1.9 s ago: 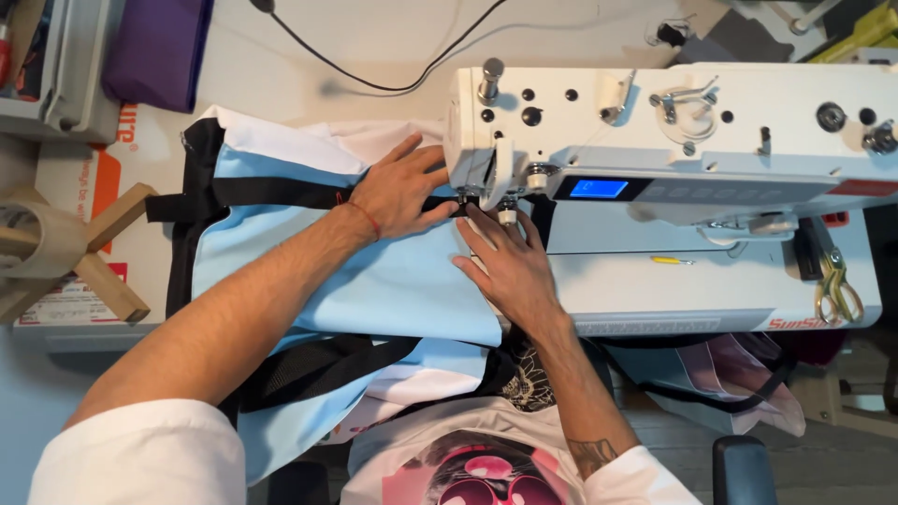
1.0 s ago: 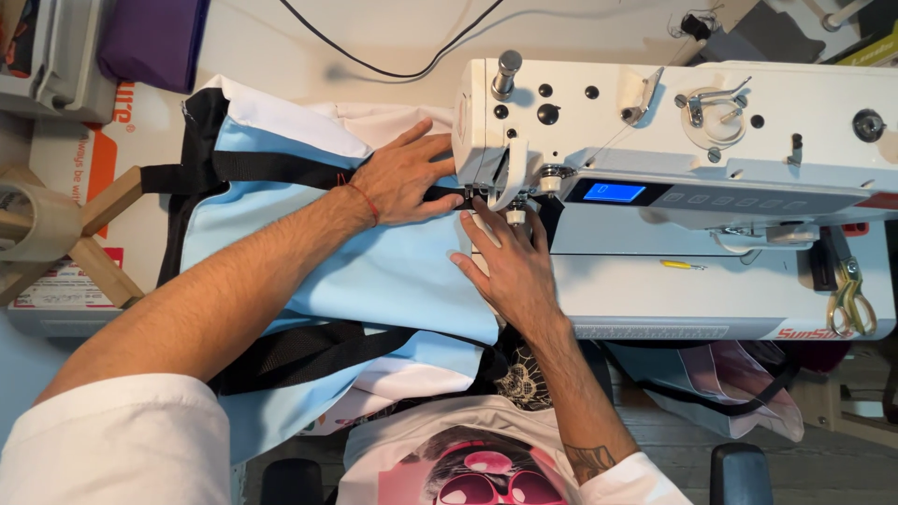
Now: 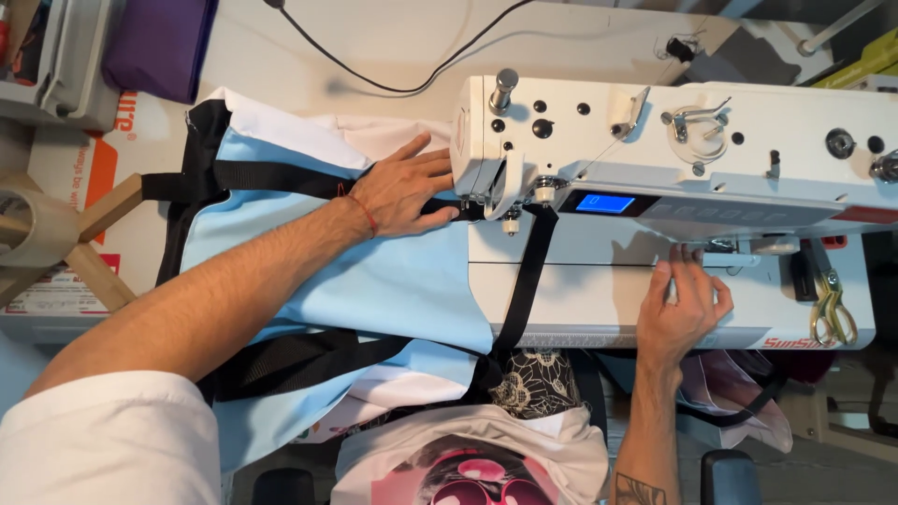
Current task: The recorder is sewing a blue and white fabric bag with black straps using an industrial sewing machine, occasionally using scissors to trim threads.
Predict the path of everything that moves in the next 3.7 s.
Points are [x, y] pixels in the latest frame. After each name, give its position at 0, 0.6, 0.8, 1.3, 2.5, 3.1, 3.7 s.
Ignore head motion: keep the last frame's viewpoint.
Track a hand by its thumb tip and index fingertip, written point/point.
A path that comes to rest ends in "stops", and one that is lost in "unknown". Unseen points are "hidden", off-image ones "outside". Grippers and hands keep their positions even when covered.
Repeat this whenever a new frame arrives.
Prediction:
left hand: [452, 215]/[465, 181] [453, 213]/[468, 177] [452, 213]/[466, 179] [451, 199]/[464, 172] [453, 215]/[459, 187] [453, 205]/[467, 173] [451, 194]/[463, 164]
right hand: [661, 261]/[672, 253] [654, 267]/[701, 248] [655, 267]/[700, 249] [656, 269]/[695, 251] [665, 268]/[670, 264] [664, 270]/[716, 253] [666, 267]/[712, 252]

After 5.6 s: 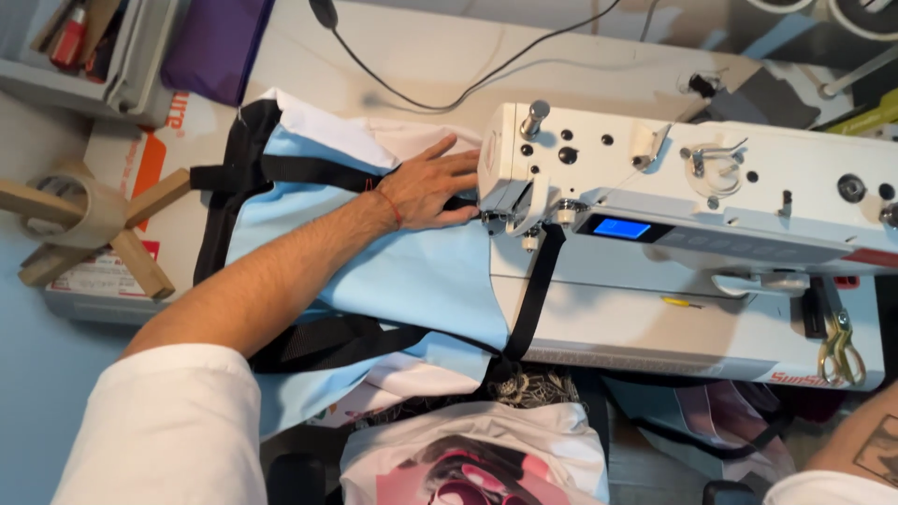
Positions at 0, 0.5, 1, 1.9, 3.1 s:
blue and white fabric bag with black straps: [365, 264] [370, 275] [367, 275] [399, 353] [562, 381]
left hand: [473, 213]/[489, 180] [475, 217]/[488, 183] [461, 213]/[459, 173] [275, 199]/[239, 197] [435, 225]/[427, 225]

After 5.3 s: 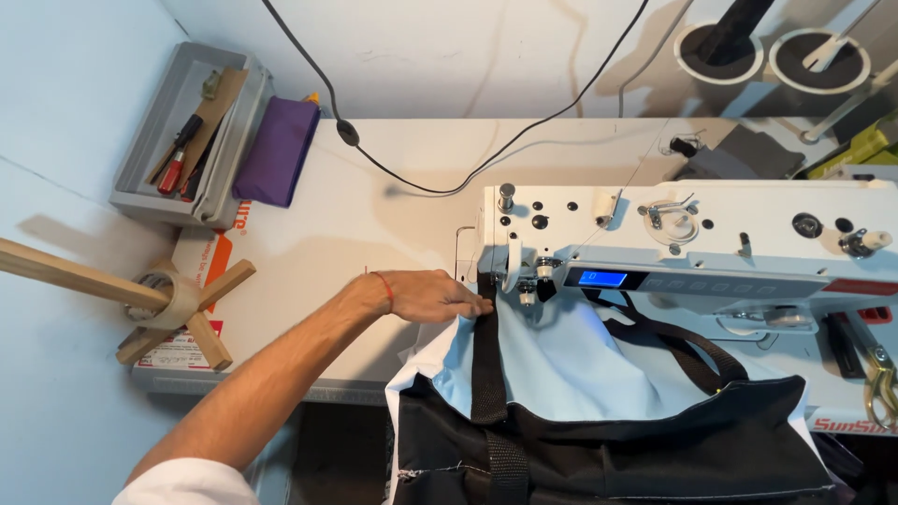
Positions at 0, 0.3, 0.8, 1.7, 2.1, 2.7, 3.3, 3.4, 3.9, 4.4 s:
blue and white fabric bag with black straps: [575, 393] [571, 400] [558, 405] [553, 407] [557, 414] [557, 417] [564, 412] [563, 412] [560, 404] [559, 397]
left hand: [471, 313]/[481, 313] [471, 344]/[482, 333] [461, 341]/[483, 329] [461, 340]/[482, 324] [483, 327]/[479, 307] [484, 324]/[477, 305] [484, 324]/[480, 297] [484, 322]/[480, 295] [485, 312]/[482, 283] [488, 302]/[489, 267]

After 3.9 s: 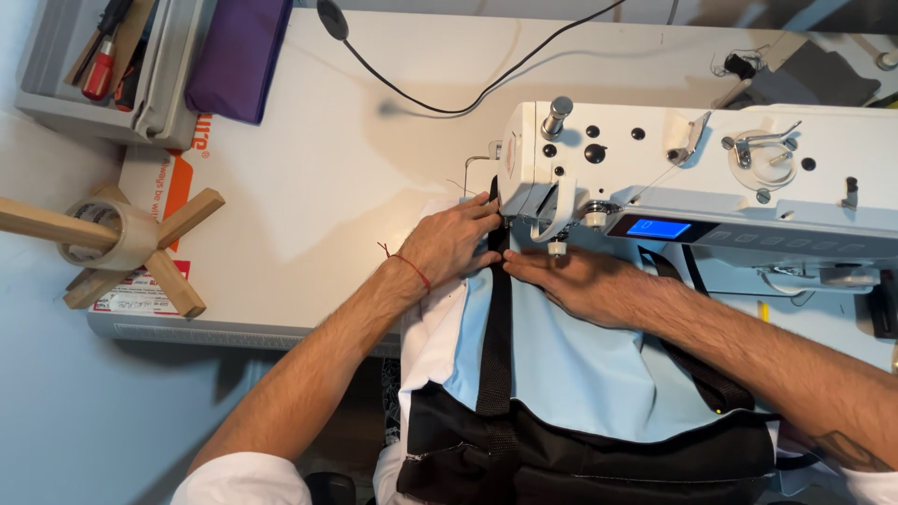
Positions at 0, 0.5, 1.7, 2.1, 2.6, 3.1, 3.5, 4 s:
left hand: [494, 258]/[491, 225] [497, 247]/[500, 205] [475, 217]/[473, 208] [487, 213]/[492, 202] [484, 227]/[487, 233] [479, 201]/[469, 173] [498, 245]/[487, 227] [502, 251]/[503, 201]
right hand: [532, 283]/[511, 268] [532, 270]/[510, 258] [524, 266]/[512, 253] [537, 265]/[510, 252] [539, 264]/[511, 253] [526, 265]/[532, 269] [519, 262]/[531, 261] [524, 263]/[522, 252]

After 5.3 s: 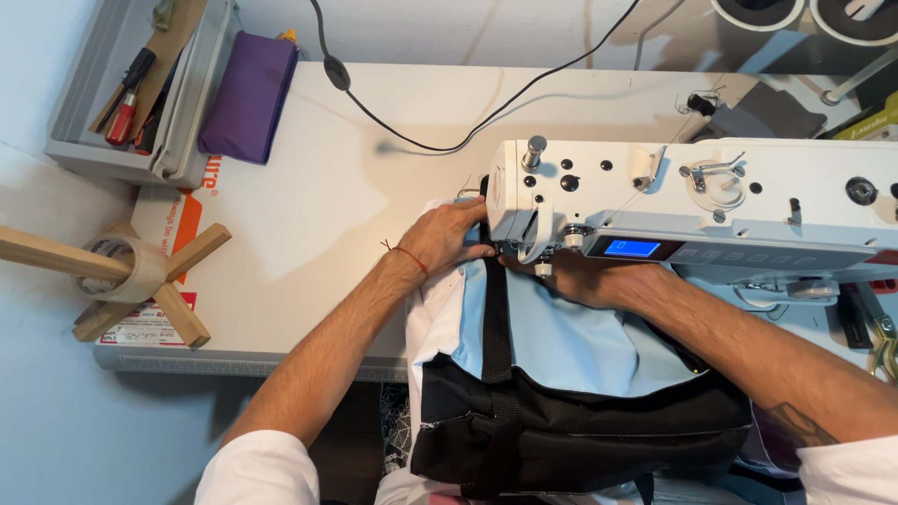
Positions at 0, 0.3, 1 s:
right hand: [520, 267]/[515, 258] [557, 240]/[519, 228] [566, 299]/[574, 310]

